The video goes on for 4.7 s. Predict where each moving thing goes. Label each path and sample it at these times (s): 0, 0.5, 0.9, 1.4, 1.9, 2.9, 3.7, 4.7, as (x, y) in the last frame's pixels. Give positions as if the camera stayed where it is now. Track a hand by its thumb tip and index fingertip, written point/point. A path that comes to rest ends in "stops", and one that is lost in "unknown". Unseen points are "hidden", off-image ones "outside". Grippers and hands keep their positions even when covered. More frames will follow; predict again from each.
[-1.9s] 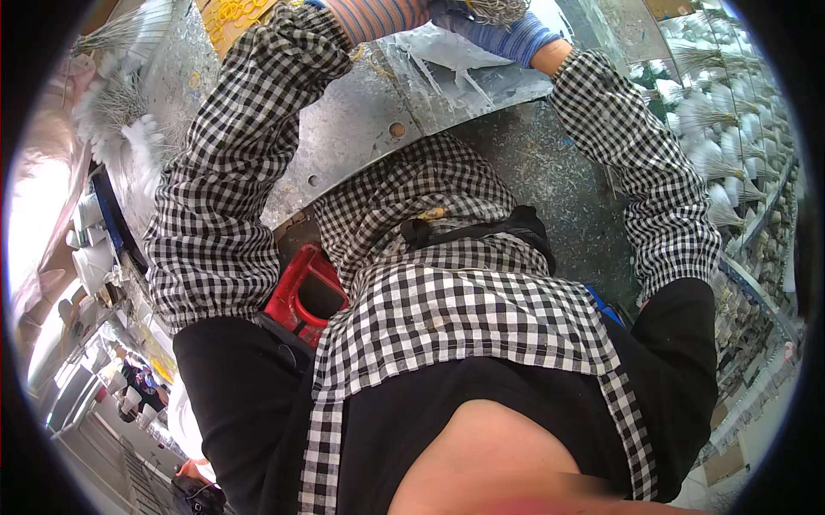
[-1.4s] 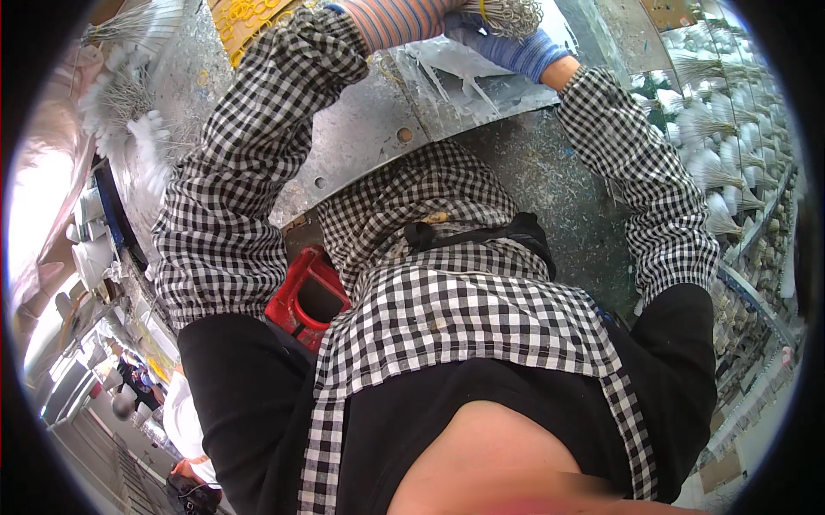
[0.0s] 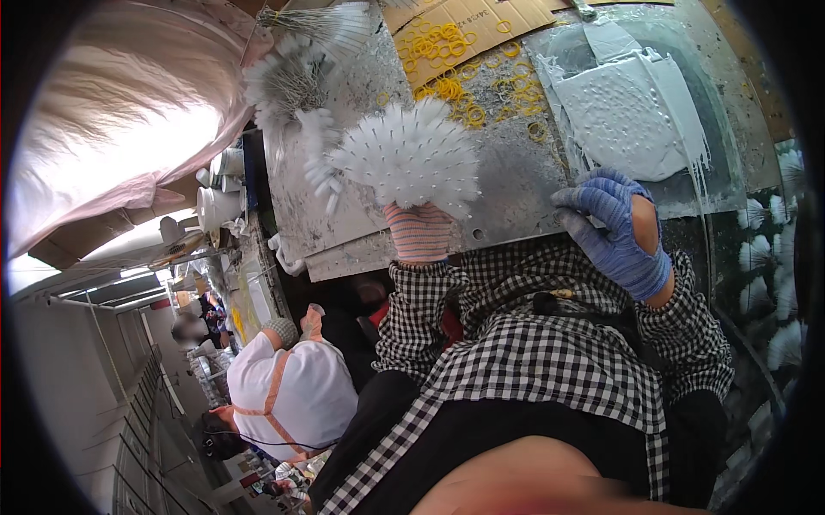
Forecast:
rubber-banded bundle of white wire brushes: (410, 157) (410, 158) (409, 159) (414, 137) (452, 131) (483, 129) (468, 93) (550, 110)
left hand: (385, 178)/(408, 155) (391, 181)/(415, 156) (377, 181)/(399, 155) (372, 152)/(380, 133) (450, 126)/(448, 86) (473, 122)/(477, 96) (446, 102)/(459, 102) (550, 64)/(560, 19)
right hand: (567, 214)/(565, 201) (564, 219)/(563, 206) (558, 218)/(555, 205) (562, 212)/(556, 199) (519, 152)/(513, 121) (523, 143)/(518, 123) (505, 148)/(496, 117) (573, 141)/(564, 126)

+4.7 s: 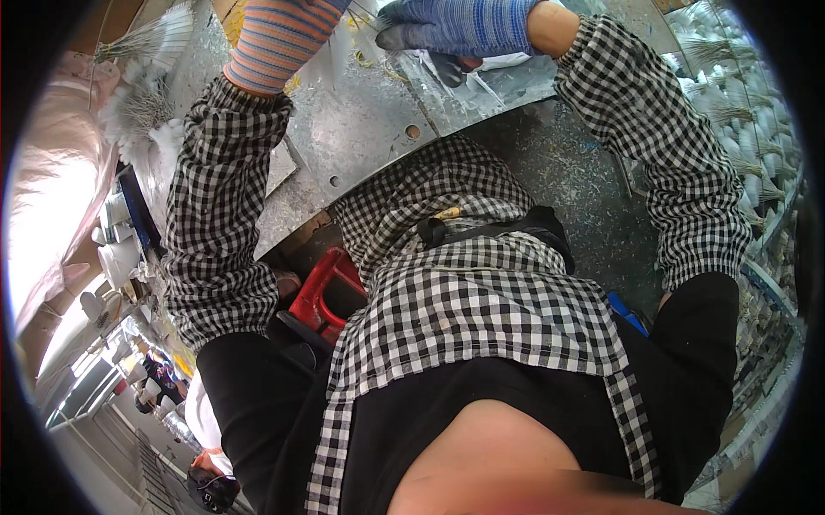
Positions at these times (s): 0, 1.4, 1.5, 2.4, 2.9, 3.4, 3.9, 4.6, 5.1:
rubber-banded bundle of white wire brushes: (361, 13) hidden hidden (521, 25) (519, 29) (514, 20) (534, 25) (339, 86) (266, 154)
left hand: outside outside outside (476, 0)/outside (476, 4)/outside (476, 5)/outside (496, 24)/outside (243, 45)/outside (213, 175)/(229, 132)
right hand: (411, 45)/(402, 35) (440, 37)/(401, 1) (441, 37)/(403, 2) (444, 14)/outside (468, 29)/(468, 14) (458, 15)/outside (473, 34)/(474, 17) outside unknown

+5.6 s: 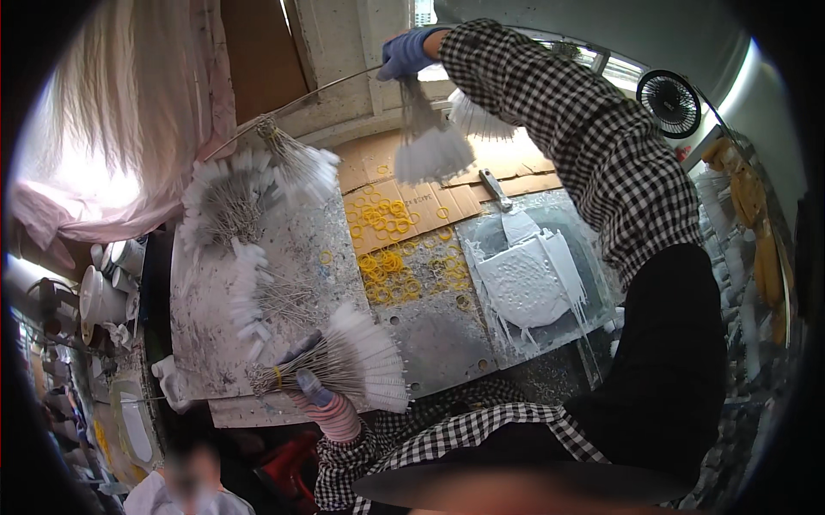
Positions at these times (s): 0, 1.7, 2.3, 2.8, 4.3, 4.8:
rubber-banded bundle of white wire brushes: (342, 363) (246, 271) (248, 285) (245, 286) (391, 163) (405, 137)
rubber-banded bundle of white wire brushes: (299, 161) (310, 180) (319, 187) (320, 187) (392, 126) (414, 104)
rubber-banded bundle of white wire brushes: (427, 133) (527, 101) stops
left hand: (305, 369)/(293, 347) (218, 239)/(215, 216) (223, 217)/(226, 224) (223, 219)/(227, 226) (329, 97)/(354, 102) (389, 93)/(373, 74)
right hand: (382, 76)/(402, 69) (272, 163)/(271, 135) (279, 166)/(279, 141) (279, 167)/(277, 138) (362, 104)/(357, 80) (385, 82)/(384, 57)

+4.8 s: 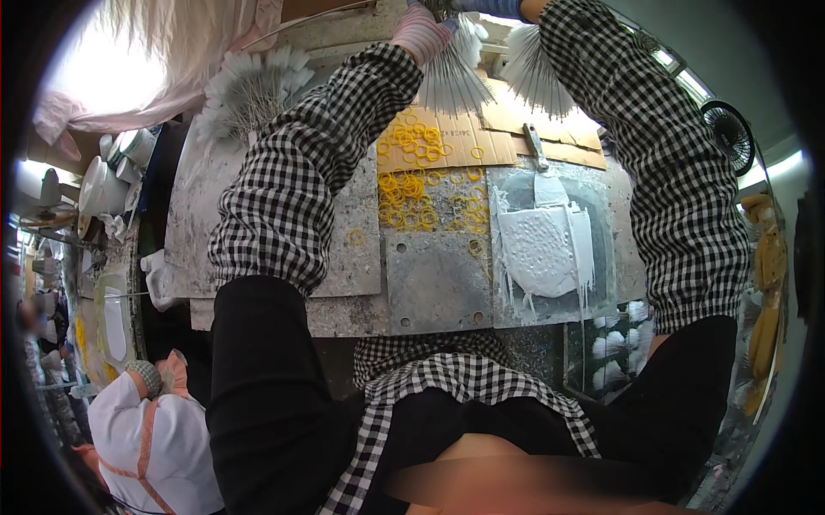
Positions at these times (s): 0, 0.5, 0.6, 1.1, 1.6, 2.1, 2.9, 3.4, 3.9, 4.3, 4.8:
rubber-banded bundle of white wire brushes: (467, 39) (532, 60) (534, 62) (540, 69) stops
small bunch of loose white wire brushes: (240, 265) (240, 265) (240, 265) (266, 196) (252, 230) (214, 231) (185, 181) (229, 273) (216, 237) (224, 207) (248, 251)
large pile of loose white wire brushes: (255, 93) (255, 93) (255, 93) (255, 93) (255, 93) (255, 93) (248, 104) (266, 148) (264, 146) (266, 133) (275, 145)
left hand: (445, 20)/outside (335, 100)/(330, 75) (283, 155)/(284, 122) (278, 230)/(285, 188) (282, 246)/(286, 237) (251, 243)/(250, 233) (206, 176)/(209, 166) (247, 279)/(256, 257) (244, 251)/(252, 240) (267, 203)/(274, 188) (271, 263)/(274, 244)
right hand: (446, 5)/outside (429, 8)/outside (407, 61)/(401, 26) (293, 191)/(296, 162) (304, 200)/(298, 177) (293, 185)/(292, 180) (262, 135)/(257, 101) (309, 167)/(282, 131) (284, 174)/(287, 128) (282, 168)/(278, 134) (302, 143)/(293, 118)

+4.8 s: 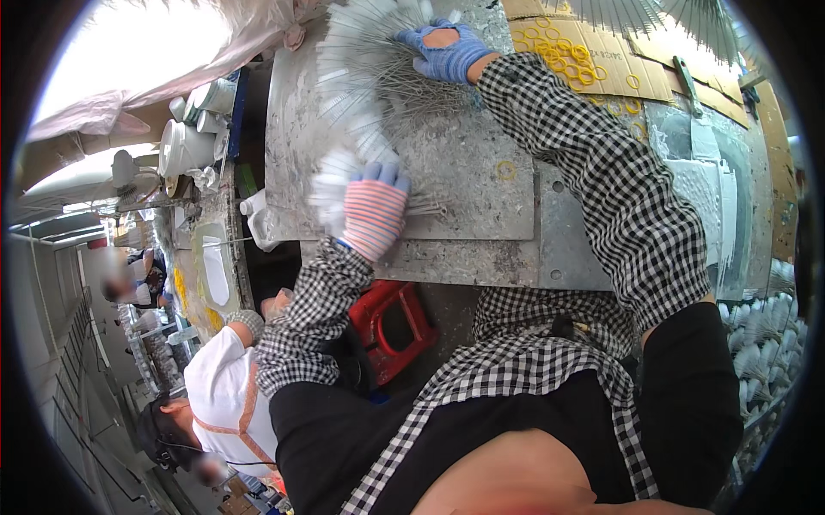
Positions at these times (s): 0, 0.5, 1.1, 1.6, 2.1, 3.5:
small bunch of loose white wire brushes: (363, 193) (362, 203) (481, 264) (572, 209) (594, 311) (585, 251)
left hand: (391, 200)/(394, 179) (407, 202)/(415, 183) (497, 234)/(481, 196) (650, 187)/(634, 141) (644, 229)/(629, 172) (612, 234)/(638, 227)
right hand: (417, 62)/(400, 35) (394, 144)/(380, 138) (427, 261)/(356, 123) (561, 244)/(538, 188) (540, 265)/(539, 187) (561, 211)/(562, 196)

